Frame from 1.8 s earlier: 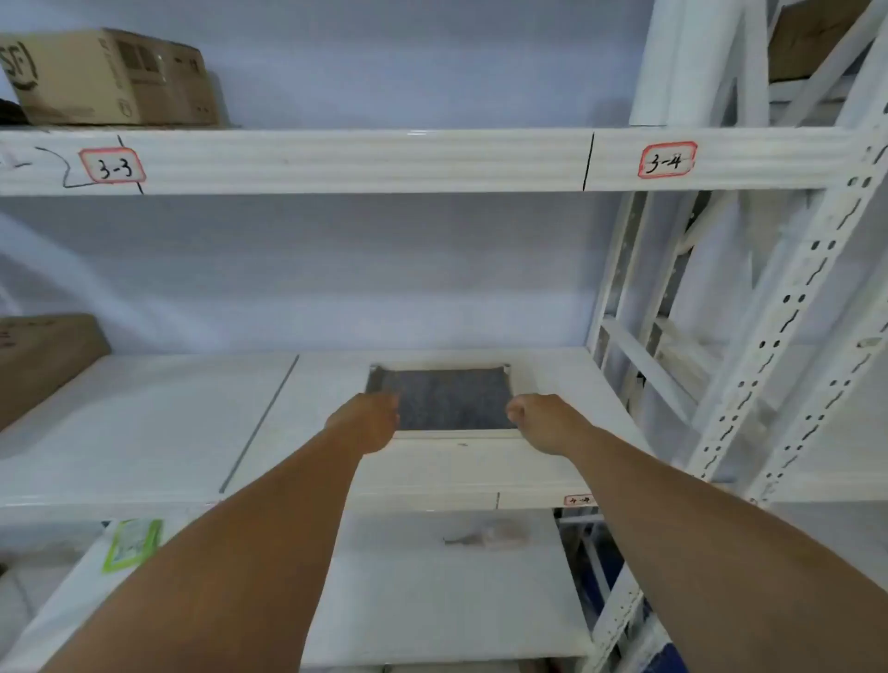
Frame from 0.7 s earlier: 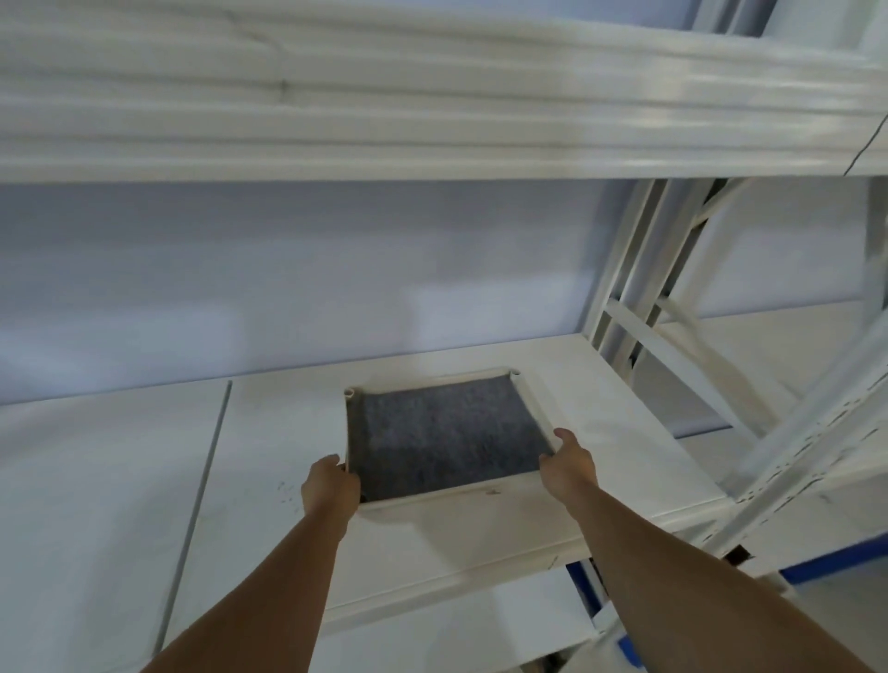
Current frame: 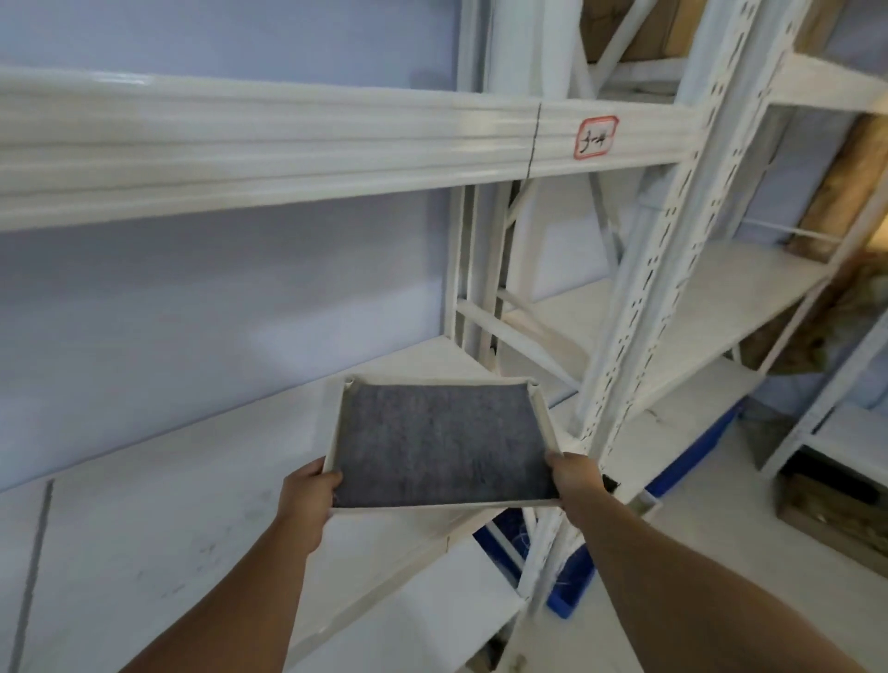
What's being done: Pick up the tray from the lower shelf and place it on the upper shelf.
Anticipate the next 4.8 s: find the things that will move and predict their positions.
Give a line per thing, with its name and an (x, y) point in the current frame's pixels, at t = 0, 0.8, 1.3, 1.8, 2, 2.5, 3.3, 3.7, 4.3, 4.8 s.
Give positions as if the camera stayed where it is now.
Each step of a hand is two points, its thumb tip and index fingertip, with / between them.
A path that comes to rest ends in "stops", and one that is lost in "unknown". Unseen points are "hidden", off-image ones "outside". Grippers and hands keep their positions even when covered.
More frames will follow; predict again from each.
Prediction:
shallow white tray with gray lining: (441, 443) outside outside outside outside outside outside outside outside outside
left hand: (338, 482)/(342, 467) (768, 579)/(748, 540) outside outside outside outside outside outside outside outside
right hand: (550, 454)/(545, 463) outside outside outside outside outside outside outside outside outside

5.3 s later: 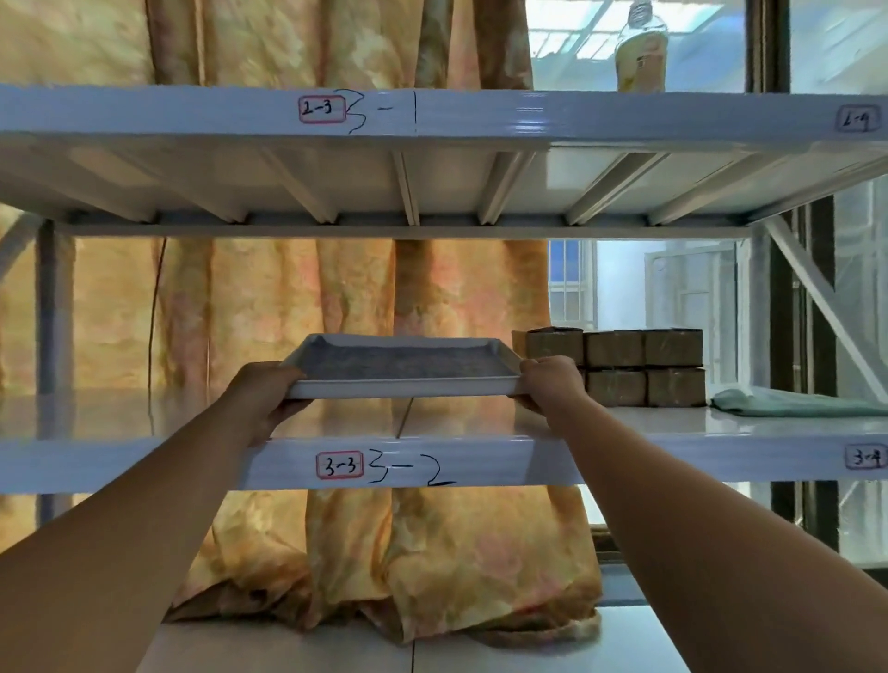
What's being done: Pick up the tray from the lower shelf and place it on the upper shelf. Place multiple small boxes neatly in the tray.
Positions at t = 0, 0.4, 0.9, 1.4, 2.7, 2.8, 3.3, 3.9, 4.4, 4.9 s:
shallow white tray with gray lining: (405, 366) (391, 375) (403, 394) (421, 396) (423, 383) stops
small brown cardboard box: (551, 346) (551, 346) (551, 346) (551, 346) (551, 346) (551, 346) (551, 354) (552, 352) (548, 351) (483, 342)
left hand: (307, 375)/(308, 372) (324, 376)/(319, 378) (351, 383)/(332, 388) (333, 388)/(319, 411) (558, 323)/(556, 309) (560, 323)/(559, 314) (579, 358)/(581, 332) (572, 318)/(550, 317) (576, 329)/(559, 344) (519, 315)/(487, 316)
right hand: (519, 366)/(517, 375) (505, 375)/(505, 385) (512, 383)/(521, 390) (504, 385)/(520, 399) (595, 318)/(593, 317) (596, 318)/(593, 325) (585, 346)/(587, 335) (576, 336)/(598, 326) stops

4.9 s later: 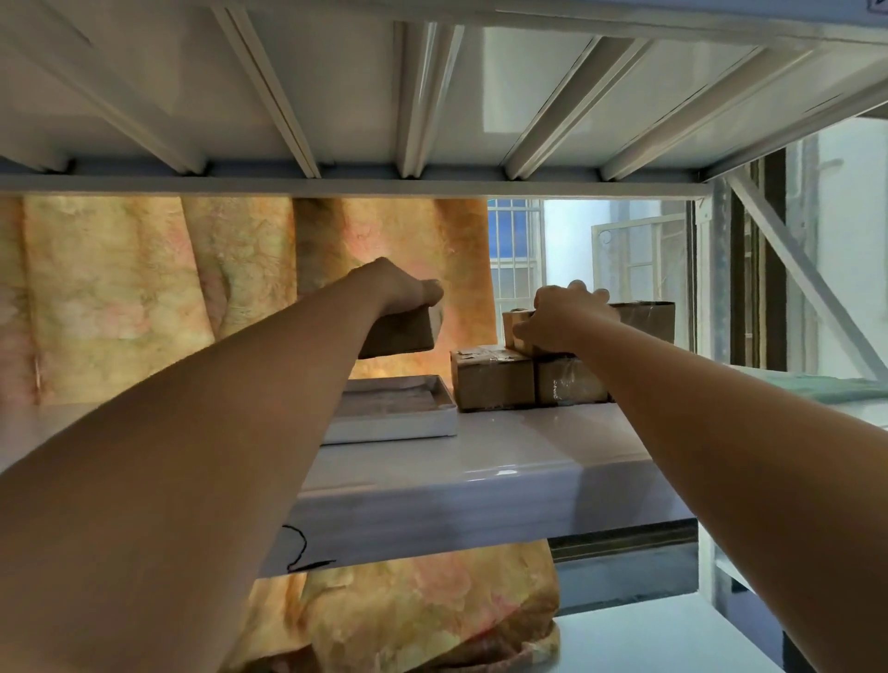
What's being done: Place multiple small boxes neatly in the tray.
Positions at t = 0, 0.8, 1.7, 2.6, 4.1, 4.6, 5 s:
small brown cardboard box: (398, 329) (230, 360) (212, 404) (205, 403) (184, 398) stops
small brown cardboard box: (548, 330) (383, 326) (312, 381) (283, 394) stops
small brown cardboard box: (644, 322) (644, 322) (644, 322) (644, 322) (644, 322) (644, 322) (614, 328)
left hand: (442, 289)/(403, 293) (278, 314)/(239, 324) (256, 366)/(206, 378) (224, 363)/(217, 385) (281, 329)/(284, 305) (509, 332)/(492, 335) (516, 349)/(484, 360)
right hand: (520, 325)/(544, 302) (357, 310)/(385, 300) (277, 354)/(315, 343) (229, 373)/(290, 378) (327, 326)/(342, 302) (548, 303)/(545, 291) (586, 306)/(597, 297)

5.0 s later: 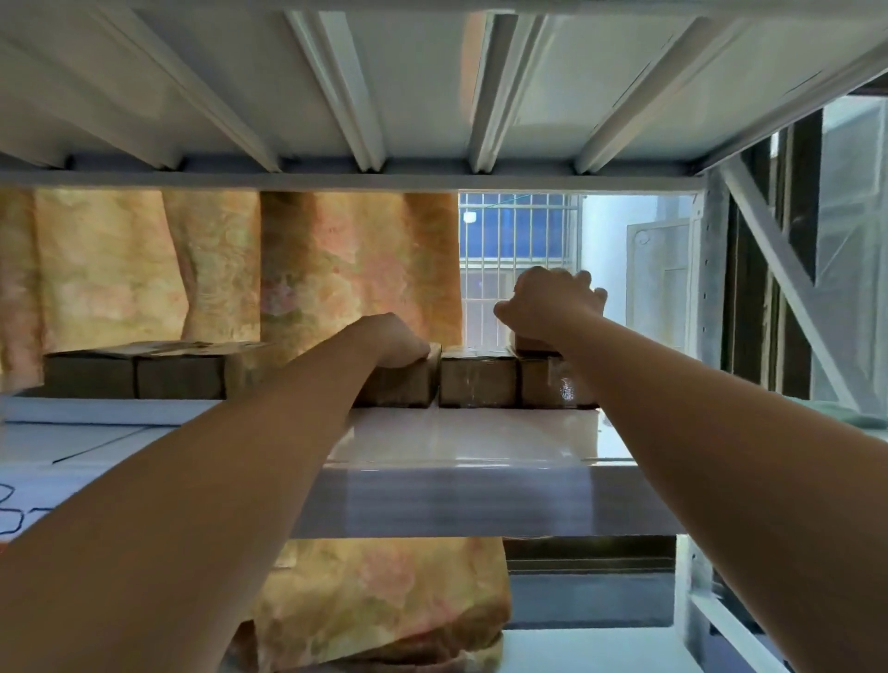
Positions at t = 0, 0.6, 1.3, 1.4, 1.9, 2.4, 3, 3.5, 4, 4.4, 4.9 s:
small brown cardboard box: (552, 330) (552, 333) (480, 285) (447, 285) (379, 309) (378, 319) (376, 326) (370, 330) (300, 296) (166, 308) (94, 319)
small brown cardboard box: (398, 379) (401, 380) (326, 327) (314, 336) (289, 368) (292, 366) (289, 376) (286, 376) (278, 371) stops
left hand: (426, 346)/(400, 356) (439, 345)/(412, 350) (372, 301)/(329, 290) (365, 308)/(318, 298) (337, 347)/(300, 339) (342, 357)/(298, 347) (336, 357)/(290, 345) (331, 351)/(289, 350) (200, 277)/(212, 274) (37, 303)/(64, 308) (30, 336)/(67, 337)
right hand: (504, 305)/(526, 296) (512, 323)/(540, 297) (438, 279)/(471, 261) (408, 273)/(439, 260) (344, 298)/(374, 286) (349, 308)/(379, 290) (348, 313)/(379, 301) (341, 314)/(373, 302) (259, 279)/(303, 269) (95, 292)/(174, 283) (22, 298)/(120, 297)

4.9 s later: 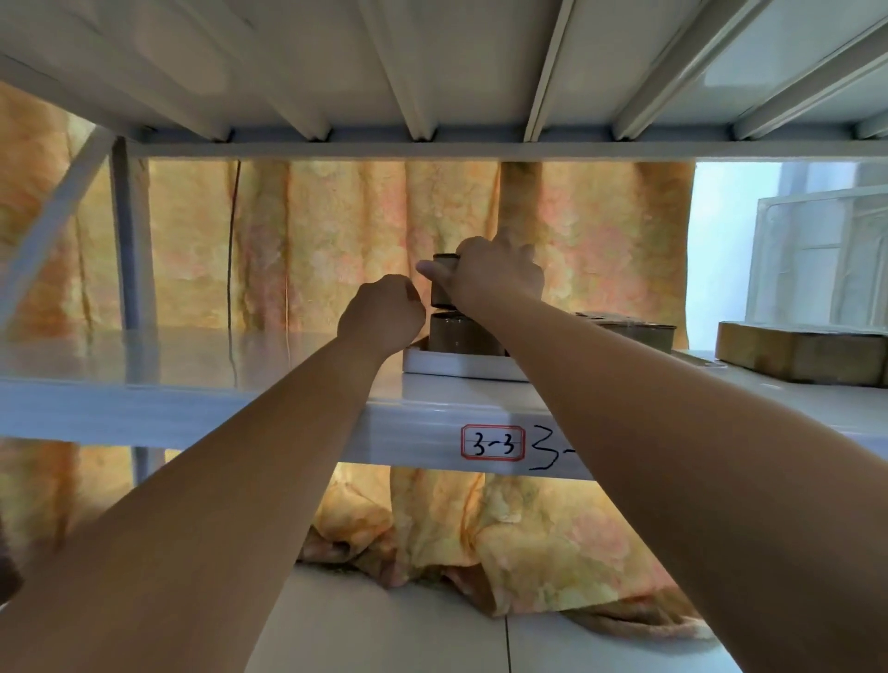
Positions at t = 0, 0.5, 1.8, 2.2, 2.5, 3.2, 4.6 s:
small brown cardboard box: (468, 282) (469, 288) (424, 283) stops
small brown cardboard box: (802, 352) (802, 352) (811, 360) (784, 358) (798, 344) (847, 302) (794, 249)
small brown cardboard box: outside outside outside outside (877, 344) outside (862, 262)
left hand: (407, 296)/(415, 298) (404, 283)/(414, 275) outside/(852, 336) (857, 325)/(789, 313) (858, 299)/(770, 274) (881, 286)/(811, 290) (818, 265)/(751, 222)
right hand: (422, 261)/(468, 262) (427, 282)/(460, 262) (870, 341)/(883, 332) (879, 340)/(884, 345) (853, 313)/(870, 301) outside (856, 259)/(870, 228)

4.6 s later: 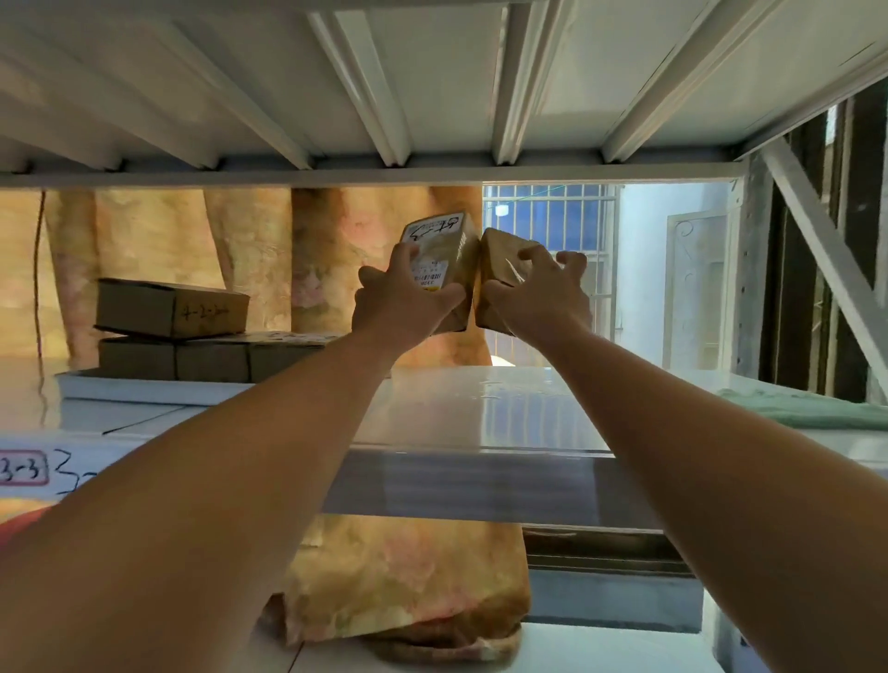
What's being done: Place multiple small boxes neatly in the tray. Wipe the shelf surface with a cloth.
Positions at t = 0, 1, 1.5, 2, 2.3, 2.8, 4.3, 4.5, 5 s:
small brown cardboard box: (437, 271) (238, 314) (226, 318) (233, 319) (231, 315) (218, 314) stops
small brown cardboard box: (511, 282) (306, 313) (292, 317) (284, 320) (278, 316) (287, 317) stops
light green cloth: (805, 411) (805, 411) (805, 411) (805, 411) (805, 411) (805, 411) (732, 406) (682, 406) (483, 405)
left hand: (454, 285)/(414, 246) (270, 278)/(225, 281) (230, 293)/(220, 299) (213, 324)/(217, 290) (209, 328)/(212, 268) (278, 299)/(296, 250) (413, 352)/(428, 345) (423, 339)/(441, 325) (412, 325)/(443, 321)
right hand: (490, 279)/(523, 249) (270, 284)/(336, 291) (256, 293)/(327, 288) (258, 299)/(316, 287) (272, 322)/(322, 266) (309, 348)/(342, 265) (626, 397)/(645, 408) (593, 397)/(609, 428) (444, 400)/(466, 410)

